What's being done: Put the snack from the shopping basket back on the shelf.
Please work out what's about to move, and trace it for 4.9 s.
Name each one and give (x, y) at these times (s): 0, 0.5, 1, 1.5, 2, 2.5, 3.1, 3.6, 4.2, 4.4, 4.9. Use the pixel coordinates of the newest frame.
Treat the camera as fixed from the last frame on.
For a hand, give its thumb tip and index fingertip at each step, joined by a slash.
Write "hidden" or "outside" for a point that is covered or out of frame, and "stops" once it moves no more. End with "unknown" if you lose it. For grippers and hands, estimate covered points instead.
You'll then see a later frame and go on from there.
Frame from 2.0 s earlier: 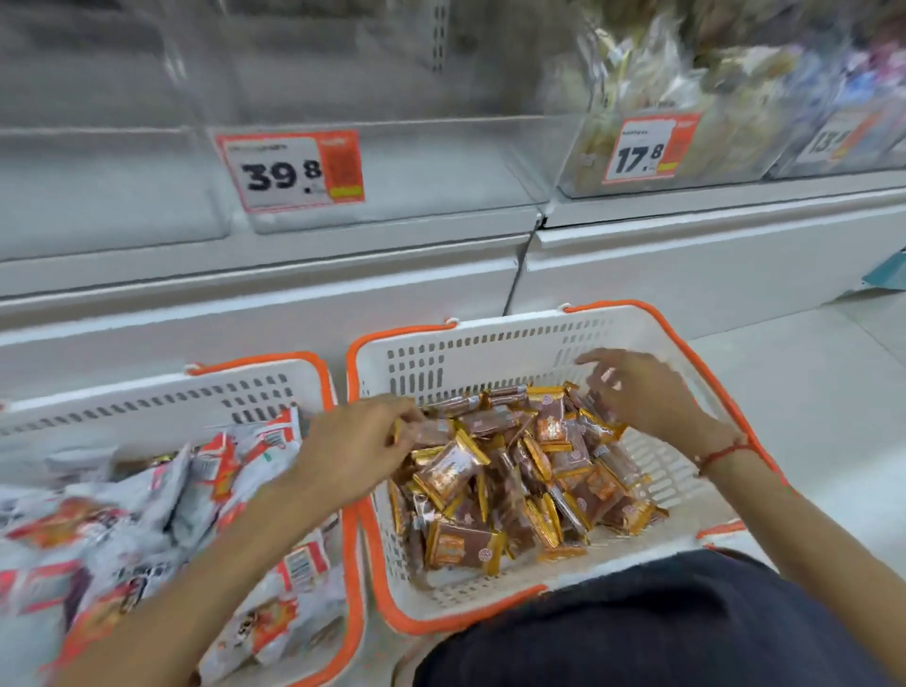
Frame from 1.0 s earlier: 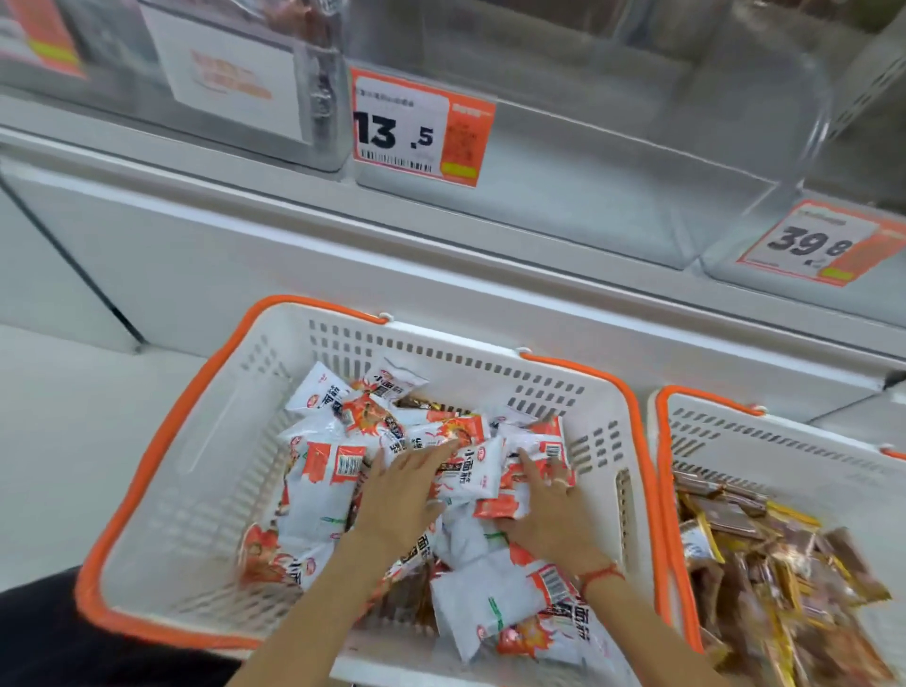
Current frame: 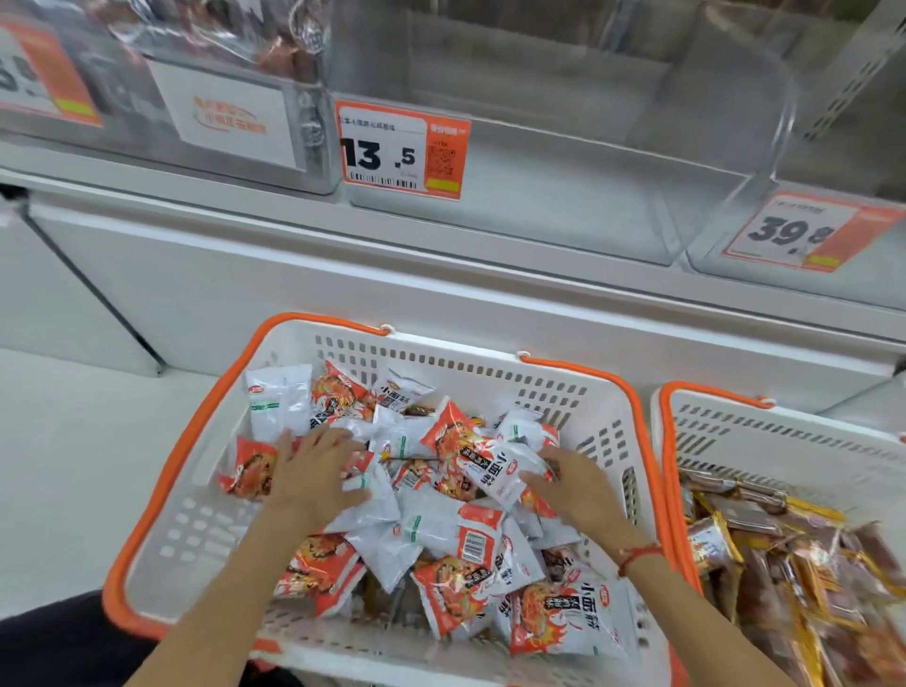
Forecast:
brown snack packet with gold ends: hidden hidden hidden hidden hidden (484, 535) (454, 482) (344, 432) (361, 440) stops
bunch of brown and gold snack packets: hidden hidden hidden hidden hidden hidden hidden (475, 492) (469, 509) (435, 523) (394, 573)
left hand: (372, 488)/(366, 445) (347, 370)/(357, 352) (414, 500)/(416, 461) (350, 443)/(353, 381) (362, 491)/(373, 453) (344, 501)/(413, 471) (445, 504)/(431, 488) (341, 449)/(323, 455) (360, 455)/(345, 455) (359, 448)/(349, 446) (360, 452)/(351, 448)
right hand: (521, 469)/(535, 469) (373, 533)/(360, 465) (560, 578)/(524, 551) (430, 469)/(449, 411) (447, 547)/(444, 499) (487, 479)/(482, 437) (472, 492)/(460, 479) (489, 494)/(503, 441) (478, 533)/(474, 492) (440, 535)/(452, 522) (398, 606)/(406, 581)

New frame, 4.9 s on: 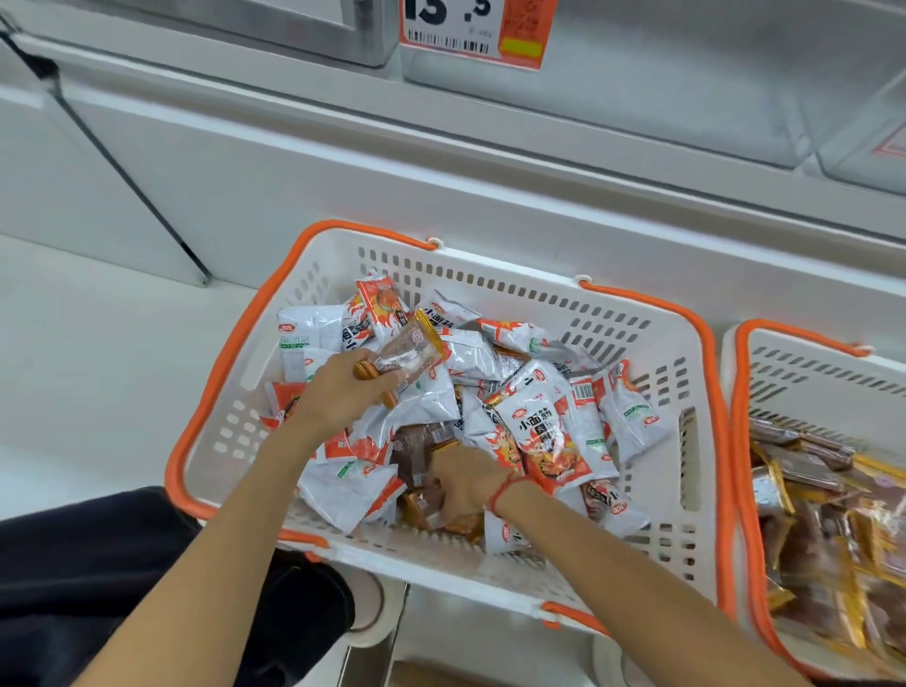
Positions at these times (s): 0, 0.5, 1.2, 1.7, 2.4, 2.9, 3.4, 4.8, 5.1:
brown snack packet with gold ends: (405, 351) (573, 358) hidden hidden hidden hidden hidden hidden hidden
bunch of brown and gold snack packets: (432, 489) (620, 381) hidden hidden hidden hidden hidden hidden hidden
bunch of brown and gold snack packets: hidden (442, 486) (442, 486) (417, 456) (428, 463) (896, 432) hidden hidden hidden
left hand: (404, 370)/(393, 367) (562, 390)/(576, 386) (442, 427)/(464, 382) (363, 397)/(412, 354) (369, 403)/(410, 351) (400, 412)/(420, 368) (372, 394)/(391, 348) (368, 405)/(385, 360) (371, 402)/(388, 357)
right hand: (435, 518)/(443, 497) (625, 350)/(595, 338) (730, 390)/(726, 370) (434, 447)/(426, 435) (426, 483)/(426, 454) (816, 409)/(879, 399) (526, 410)/(507, 392) (410, 507)/(430, 448) (428, 506)/(426, 453)

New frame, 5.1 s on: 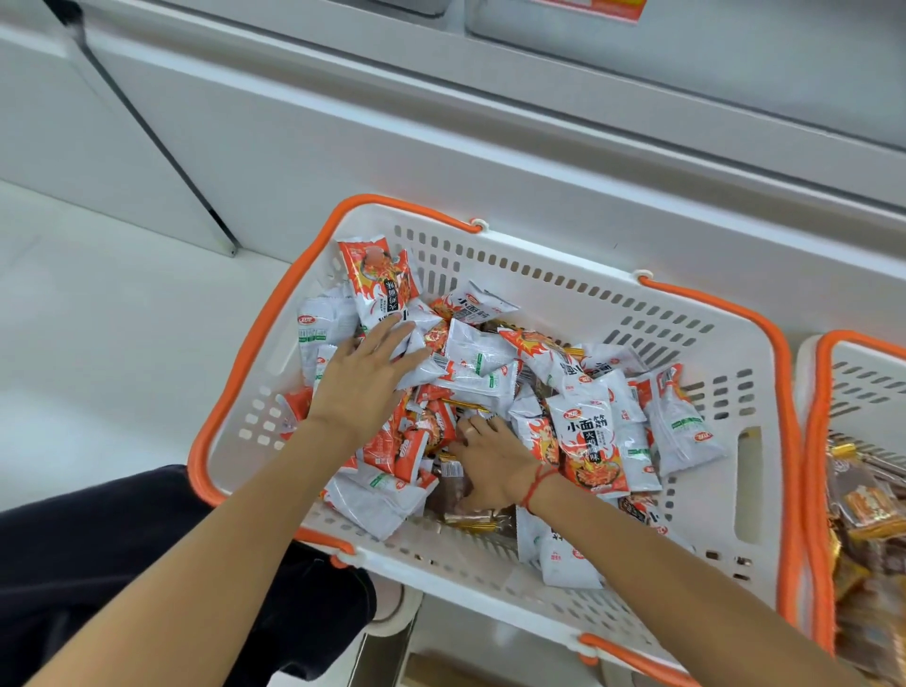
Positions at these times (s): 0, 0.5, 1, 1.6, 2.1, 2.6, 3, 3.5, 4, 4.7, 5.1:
bunch of brown and gold snack packets: (456, 492) (466, 493) (532, 430) hidden hidden hidden hidden hidden hidden hidden hidden
bunch of brown and gold snack packets: hidden hidden (495, 517) (495, 517) (495, 517) (488, 520) (520, 504) outside hidden hidden hidden
brown snack packet with gold ends: hidden hidden hidden hidden hidden hidden hidden hidden (527, 483) (527, 483) (550, 488)
left hand: (401, 391)/(421, 344) (400, 390)/(423, 344) (401, 399)/(421, 354) (405, 393)/(424, 345) (414, 387)/(436, 339) (416, 392)/(437, 343) (416, 392)/(438, 343) (395, 417)/(420, 365) (419, 417)/(472, 398) (462, 425)/(488, 408) (515, 476)/(488, 465)
right hand: (453, 501)/(453, 445) (468, 518)/(464, 456) (532, 463)/(536, 409) (871, 476)/outside (507, 497)/(472, 474) (504, 525)/(462, 494) (516, 511)/(518, 481) outside (608, 444)/(595, 423) (587, 474)/(577, 421) (587, 470)/(568, 407)

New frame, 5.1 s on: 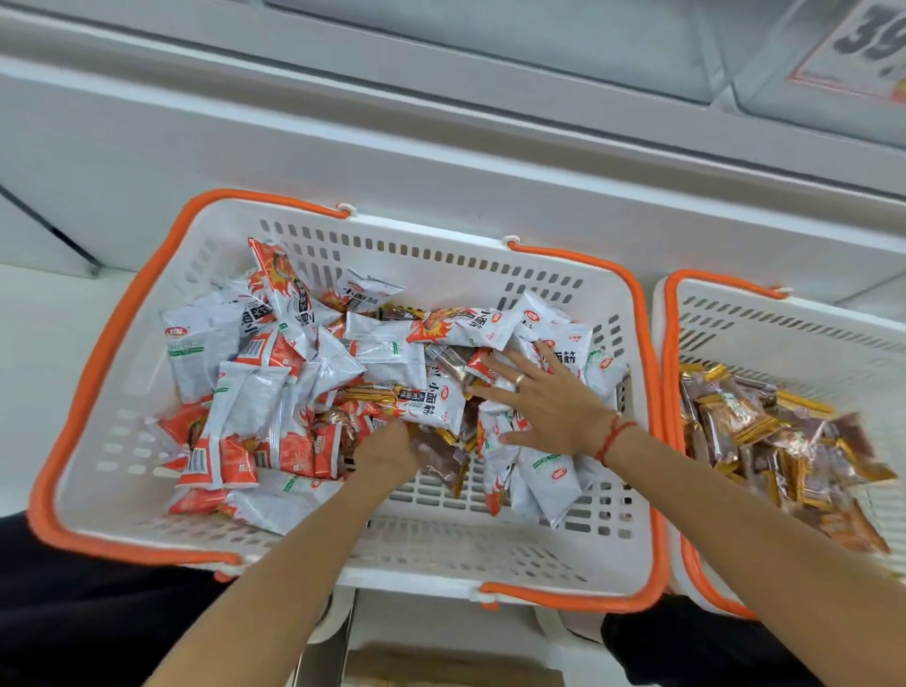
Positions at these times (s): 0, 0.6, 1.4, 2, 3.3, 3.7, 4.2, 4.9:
brown snack packet with gold ends: (440, 456) (547, 371) hidden hidden hidden hidden hidden hidden
bunch of brown and gold snack packets: hidden hidden hidden (441, 352) (441, 352) (441, 352) (369, 376) (511, 352)
left hand: (433, 455)/(406, 450) (461, 333)/(474, 328) (397, 381)/(422, 324) (427, 396)/(449, 371) (351, 355)/(361, 335) (392, 384)/(396, 332) (305, 336)/(332, 299) (398, 341)/(416, 306)
right hand: (493, 435)/(469, 379) (504, 388)/(497, 372) (509, 358)/(516, 322) (518, 341)/(525, 304) (433, 397)/(432, 382) (441, 426)/(410, 431) (391, 388)/(375, 356) (536, 340)/(526, 335)

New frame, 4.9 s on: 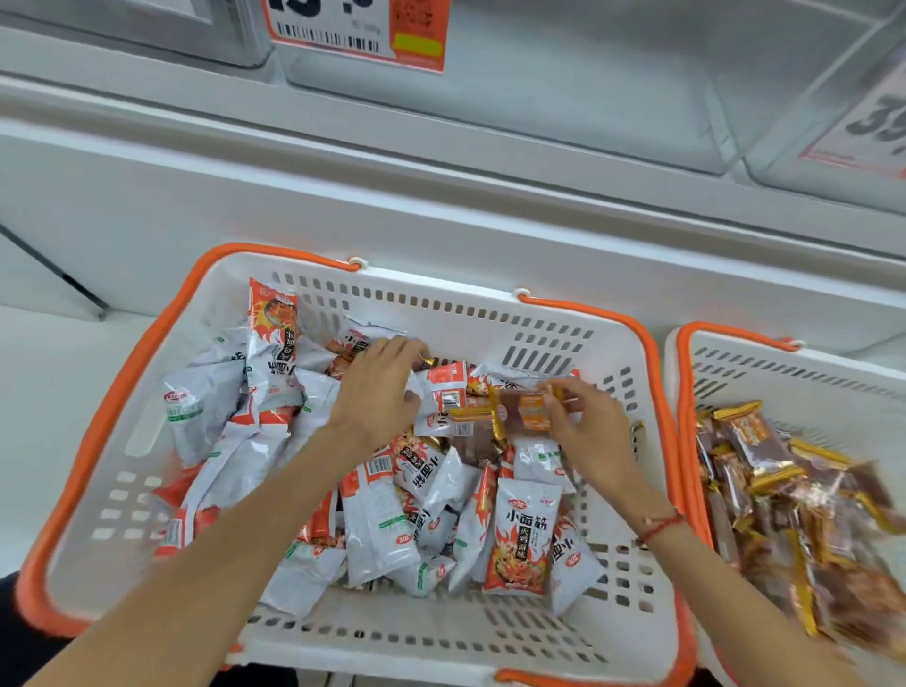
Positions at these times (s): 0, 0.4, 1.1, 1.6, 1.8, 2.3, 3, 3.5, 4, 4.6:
bunch of brown and gold snack packets: (524, 411) (551, 397) (511, 426) (537, 418) (584, 428) (886, 502) hidden hidden hidden hidden
brown snack packet with gold ends: (425, 361) (425, 361) (416, 361) (416, 373) (431, 359) (762, 475) hidden hidden hidden hidden
brown snack packet with gold ends: hidden hidden hidden hidden hidden hidden hidden (455, 413) (414, 417) (451, 444)
left hand: (406, 391)/(424, 355) (474, 428)/(469, 408) (400, 377)/(410, 352) (413, 371)/(406, 368) (423, 363)/(418, 357) (769, 419)/(729, 368) (392, 482)/(369, 487) (411, 451)/(398, 461) (382, 411)/(395, 400) (448, 408)/(483, 395)
right hand: (547, 393)/(537, 386) (582, 382)/(574, 371) (508, 439)/(515, 413) (532, 428)/(540, 401) (569, 427)/(579, 402) (819, 476)/(856, 440) (454, 444)/(450, 387) (452, 487)/(423, 470) (415, 438)/(411, 421) (461, 468)/(456, 455)

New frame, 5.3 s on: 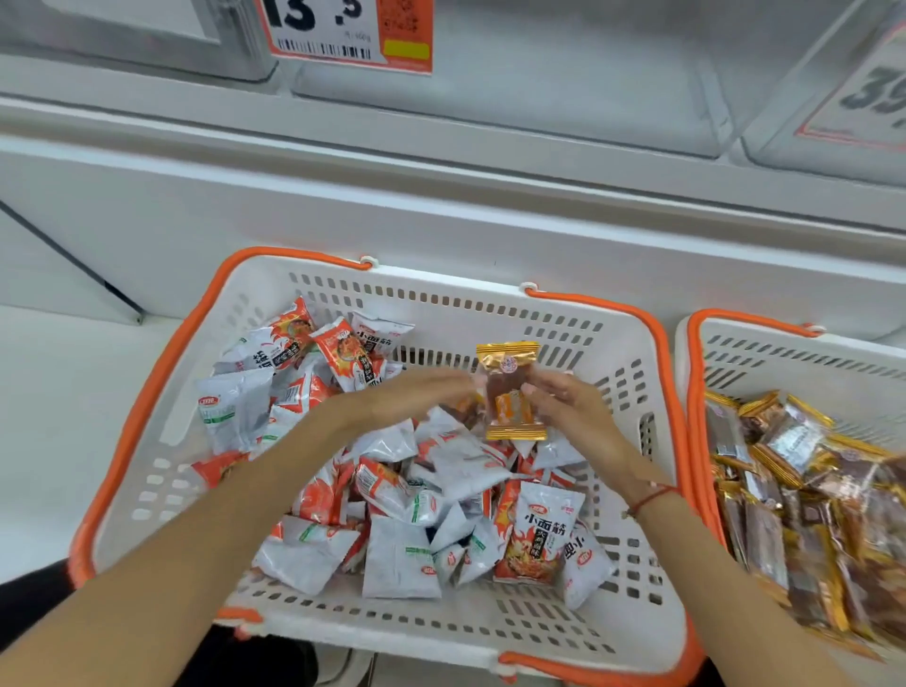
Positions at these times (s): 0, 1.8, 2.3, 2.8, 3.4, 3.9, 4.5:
brown snack packet with gold ends: (508, 391) (364, 358) (376, 386) (373, 371) (413, 365) (313, 326) (328, 337)
brown snack packet with gold ends: hidden (455, 387) (467, 411) (461, 422) (448, 364) (361, 348) (367, 362)
left hand: (487, 390)/(489, 384) (362, 349)/(366, 361) (379, 376)/(381, 389) (370, 363)/(369, 377) (427, 328)/(439, 338) (330, 317)/(340, 320) (348, 334)/(365, 327)
right hand: (523, 389)/(511, 372) (463, 418)/(434, 394) (494, 444)/(490, 425) (482, 414)/(455, 393) (430, 397)/(435, 322) (459, 410)/(458, 393) (484, 442)/(471, 420)

